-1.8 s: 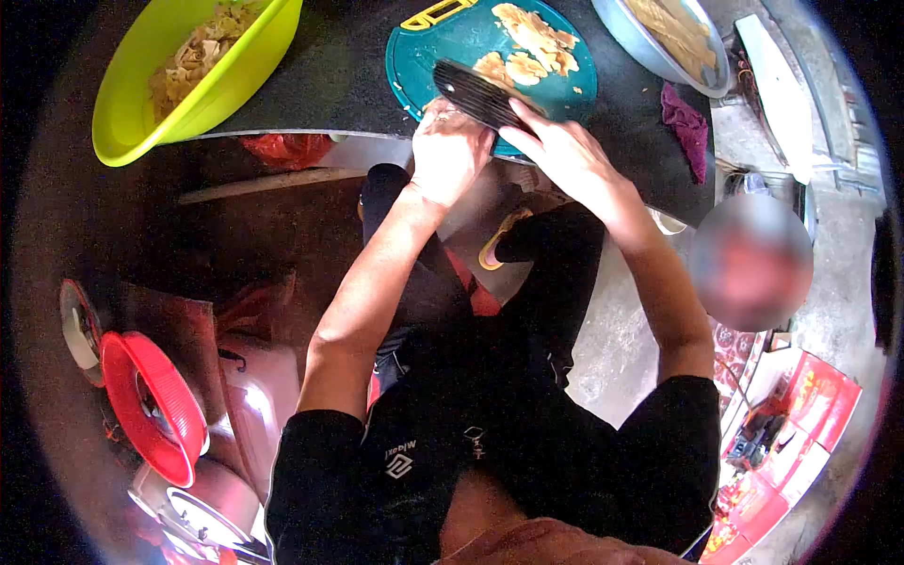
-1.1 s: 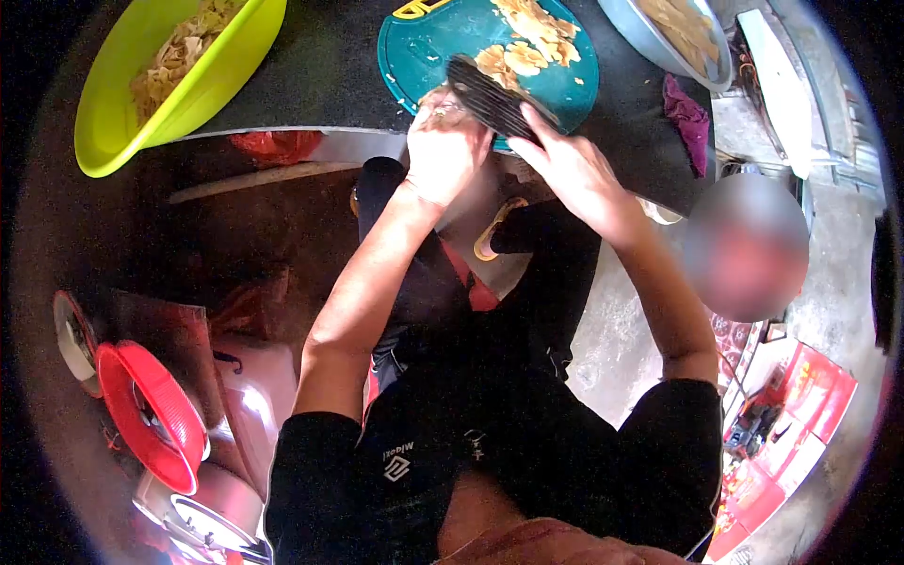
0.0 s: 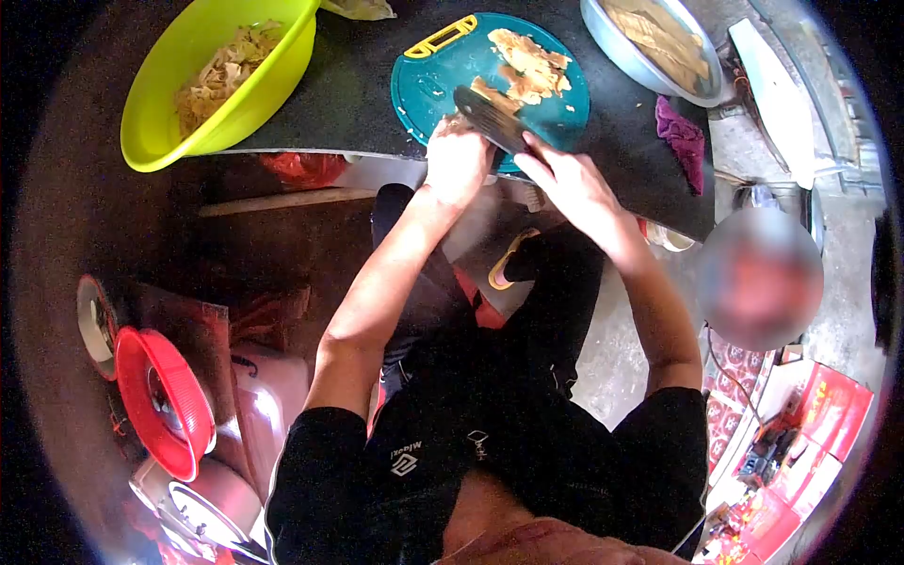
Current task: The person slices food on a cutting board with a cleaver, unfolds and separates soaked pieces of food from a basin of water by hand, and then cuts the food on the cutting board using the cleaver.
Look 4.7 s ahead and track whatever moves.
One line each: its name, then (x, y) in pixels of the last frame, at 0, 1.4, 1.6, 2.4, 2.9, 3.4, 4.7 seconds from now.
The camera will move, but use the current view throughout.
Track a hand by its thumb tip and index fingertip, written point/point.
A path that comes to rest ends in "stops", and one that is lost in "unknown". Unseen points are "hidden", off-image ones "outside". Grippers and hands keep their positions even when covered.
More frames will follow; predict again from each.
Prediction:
black ridged cleaver: (499, 124) (470, 103) (467, 93) (471, 108) (518, 113) (464, 104) (469, 106)
bamboo shoot chunk: (455, 121) hidden hidden (452, 122) (474, 99) (449, 126) (455, 122)
right hand: (522, 159)/(530, 134) (497, 133)/(497, 115) (492, 123)/(495, 97) (493, 141)/(506, 117) (545, 154)/(547, 135) (489, 137)/(496, 114) (495, 135)/(501, 110)

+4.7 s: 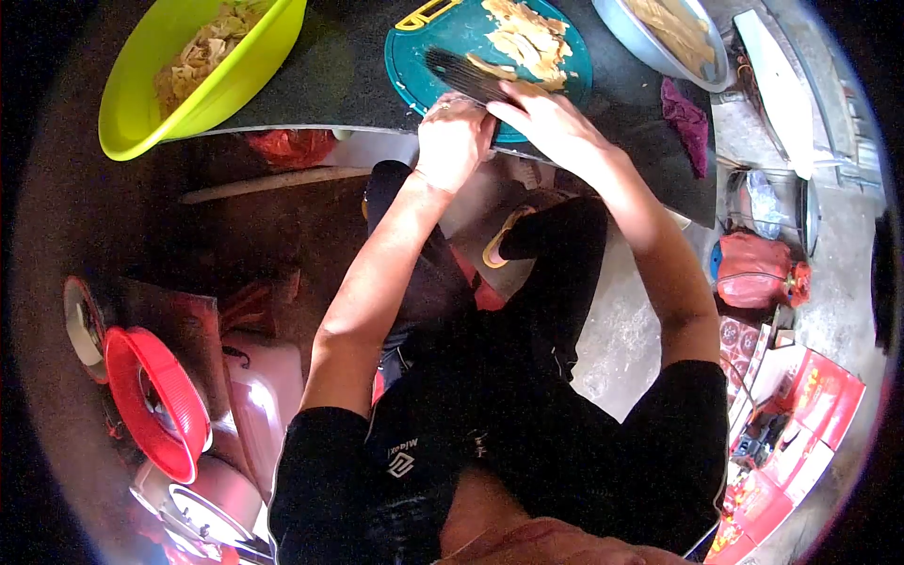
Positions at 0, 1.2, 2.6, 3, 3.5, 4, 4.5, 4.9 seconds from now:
black ridged cleaver: (475, 79) (497, 113) (473, 114) (501, 43) (564, 21) (622, 71) (604, 65) (581, 51)
pile of bamboo shoot slices: (528, 41) (528, 41) (528, 41) (520, 23) (530, 59) (524, 26) (519, 40) (519, 47)
bamboo shoot chunk: (459, 96) hidden (423, 124) (466, 95) hidden hidden hidden hidden
left hand: (488, 117)/(487, 110) (482, 126)/(482, 113) (466, 133)/(465, 124) (465, 113)/(470, 104) outside/(513, 1) (565, 86)/(556, 61) (522, 14)/outside (554, 35)/outside
right hand: (502, 110)/(507, 84) (534, 148)/(535, 121) (501, 150)/(510, 122) (523, 65)/(531, 95) (595, 31)/(581, 60) (647, 91)/(643, 117) (624, 73)/(618, 82) (593, 56)/(587, 64)

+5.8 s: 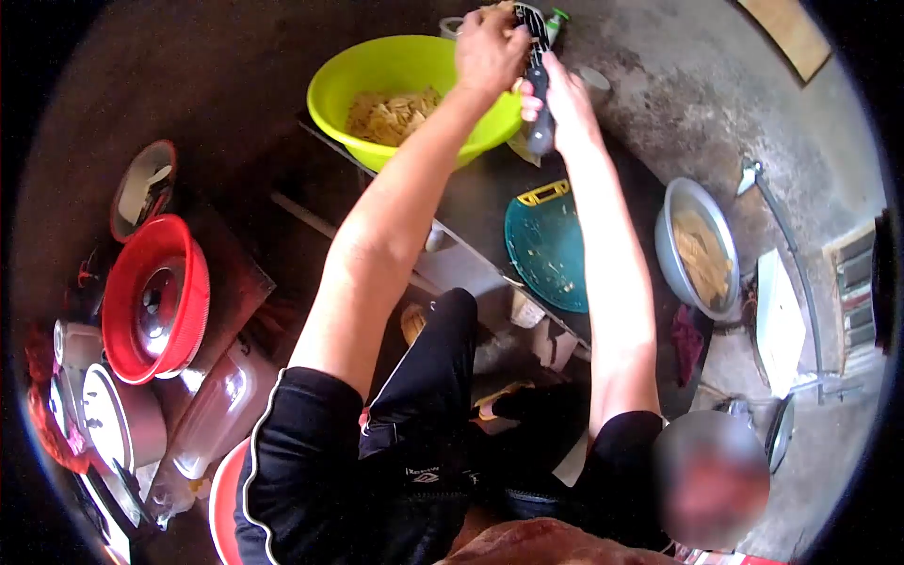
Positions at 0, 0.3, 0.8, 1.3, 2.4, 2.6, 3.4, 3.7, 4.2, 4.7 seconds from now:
black ridged cleaver: (535, 54) (555, 89) (631, 239) (582, 256) (554, 270) (560, 209) (564, 205) (573, 244) (603, 258) (593, 267)
pile of bamboo shoot slices: (500, 14) (418, 120) stops
left hand: (529, 35)/(514, 18) (405, 79)/(395, 73) (568, 233)/(549, 206) (556, 286)/(533, 225) (547, 261)/(548, 228) (552, 201)/(548, 162) (498, 145)/(550, 157) (473, 87)/(527, 92) (479, 292)/(477, 292) (464, 296)/(463, 294)
right hand: (547, 55)/(533, 72) (567, 99)/(565, 110) (645, 247)/(640, 253) (606, 266)/(604, 274) (547, 288)/(541, 290) (552, 229)/(547, 236) (591, 219)/(575, 248) (595, 267)/(584, 287) (594, 290)/(607, 275) (605, 281)/(607, 274)

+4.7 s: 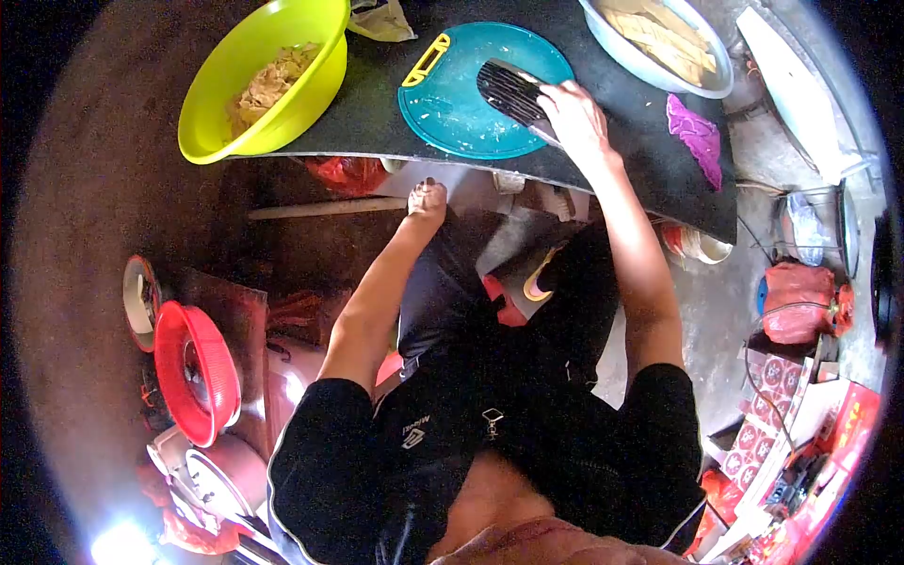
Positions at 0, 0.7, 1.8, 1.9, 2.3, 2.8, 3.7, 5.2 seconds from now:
black ridged cleaver: (518, 97) (531, 111) stops
left hand: (434, 196)/(433, 195) (415, 210)/(413, 207) (414, 128)/(423, 118) (423, 109)/(434, 101) (269, 62)/(281, 55) (488, 12)/(487, 6) (691, 34)/(670, 29) (685, 18)/(681, 38)
right hand: (539, 105)/(541, 97) (527, 76)/(531, 71) (476, 56)/(469, 57) (448, 91)/(441, 88) (556, 140)/(552, 108) (667, 221)/(666, 205) (700, 308)/(699, 299) (677, 53)/(680, 44)

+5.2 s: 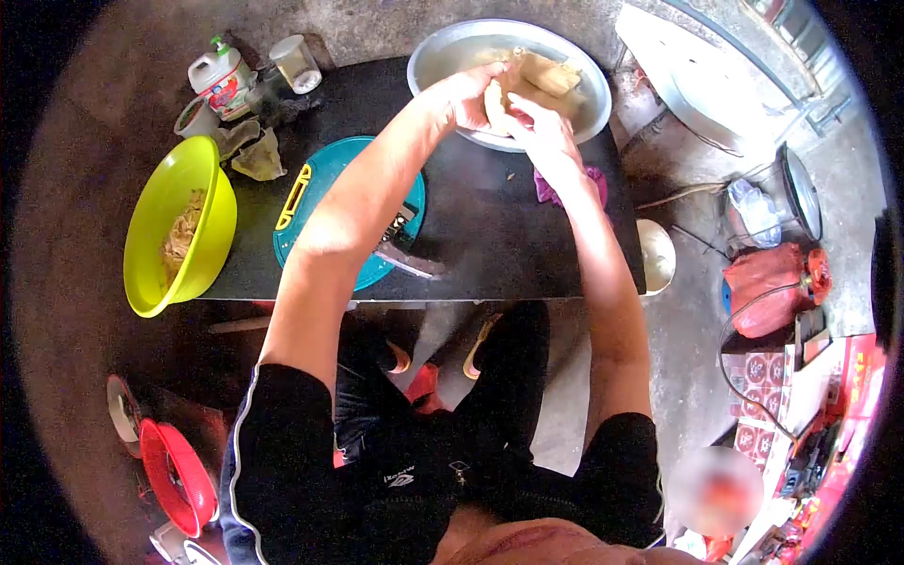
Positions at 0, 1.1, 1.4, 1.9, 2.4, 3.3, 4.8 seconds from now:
long ridged soaked bamboo shoot: (497, 105) (501, 102) (506, 94) (513, 101) (513, 101) (513, 93) (515, 87)
left hand: (514, 66)/(522, 88) (493, 101)/(500, 106) (503, 95)/(509, 99) (504, 100)/(506, 106) (508, 95)/(515, 99) (512, 116)/(512, 116) (507, 81)/(511, 84)
right hand: (505, 118)/(515, 100) (499, 108)/(508, 93) (506, 95)/(514, 74) (519, 96)/(523, 78) (515, 94)/(526, 81) (520, 123)/(529, 123) (539, 73)/(530, 69)

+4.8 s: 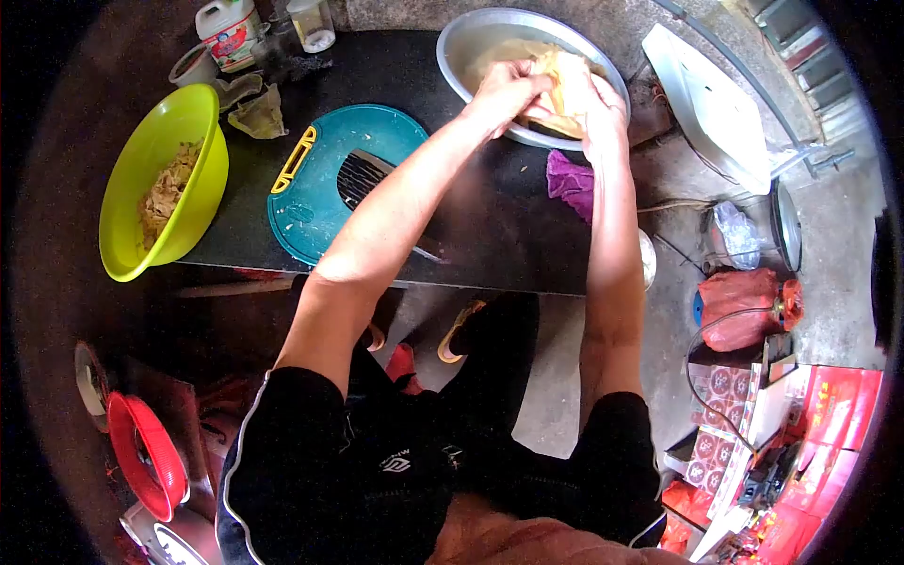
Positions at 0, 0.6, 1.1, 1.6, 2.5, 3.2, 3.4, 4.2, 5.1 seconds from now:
long ridged soaked bamboo shoot: (554, 85) (553, 81) (521, 87) (397, 88) (468, 61) (456, 55) stops
soaked bamboo shoot strip: hidden hidden (585, 70) (604, 94) (545, 112) (564, 98) (551, 91) (503, 84) (497, 88)
left hand: (552, 79)/(553, 81) (563, 94)/(553, 110) (489, 86)/(486, 100) (356, 85)/(370, 81) (448, 53)/(419, 42) (571, 109)/(551, 87) (572, 81)/(543, 72) (494, 77)/(491, 78) (479, 69)/(480, 82)
right hand: (581, 77)/(570, 71) (563, 61)/(564, 66) (605, 45)/(606, 58) (642, 62)/(653, 78) (559, 117)/(583, 103) (588, 89)/(573, 85) (563, 87)/(554, 76) (506, 72)/(506, 52) (500, 61)/(499, 54)

